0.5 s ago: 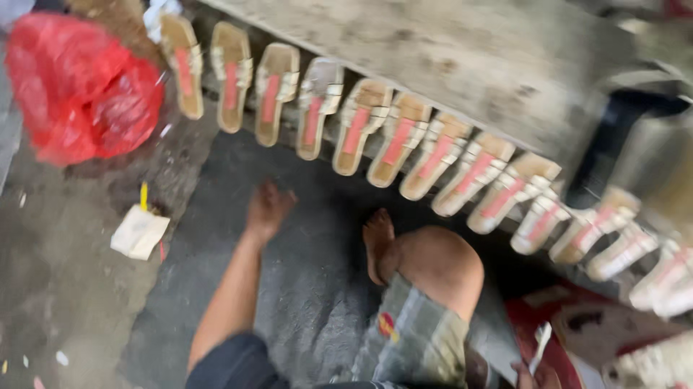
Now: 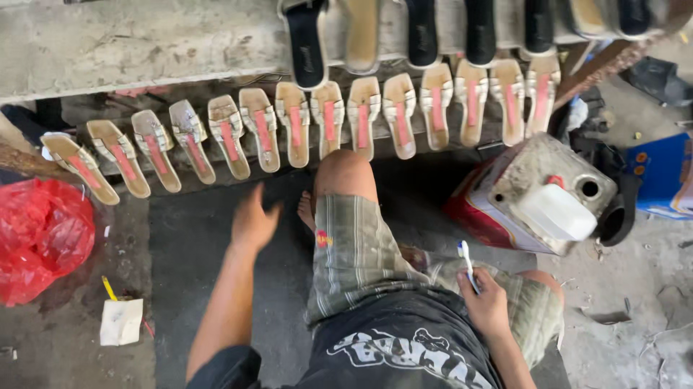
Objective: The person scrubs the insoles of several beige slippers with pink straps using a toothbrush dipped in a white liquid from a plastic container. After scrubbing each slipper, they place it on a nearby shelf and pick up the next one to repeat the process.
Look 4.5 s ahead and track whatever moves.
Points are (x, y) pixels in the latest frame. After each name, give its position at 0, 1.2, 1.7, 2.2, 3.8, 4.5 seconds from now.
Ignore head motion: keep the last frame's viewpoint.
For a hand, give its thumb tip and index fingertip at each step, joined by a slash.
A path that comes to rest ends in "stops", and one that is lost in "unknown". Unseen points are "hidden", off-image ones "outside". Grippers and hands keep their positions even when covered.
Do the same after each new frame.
white and blue toothbrush: (469, 266) (539, 273) (528, 281) (532, 275) (482, 237) (479, 250)
tan strapless sole: (362, 32) (362, 32) (362, 32) outside hidden hidden
left hand: (280, 204)/(259, 181) outside outside (376, 68)/(357, 5) (229, 65)/(210, 65) (376, 89)/(380, 89)
right hand: (461, 277)/(462, 276) (523, 282)/(524, 286) (509, 285)/(512, 286) (514, 282)/(514, 282) (458, 238)/(465, 236) (474, 269)/(475, 261)

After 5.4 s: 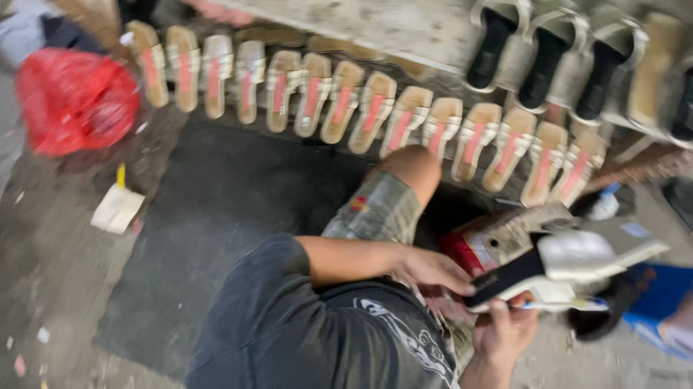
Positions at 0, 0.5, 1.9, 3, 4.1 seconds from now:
white and blue toothbrush: (558, 306) (555, 325) (512, 310) (507, 321) (558, 382)
beige slipper with black insole: (541, 270) (458, 283) (529, 286) (530, 301) (517, 311)
left hand: (473, 288)/(475, 302) (453, 239)/(462, 250) (485, 320)/(511, 295) (482, 330)/(514, 295) (495, 269)/(528, 255)
right hand: (496, 301)/(514, 297) (540, 336)/(552, 339) (515, 333)/(522, 325) (517, 344)/(524, 336) (521, 359)/(522, 354)

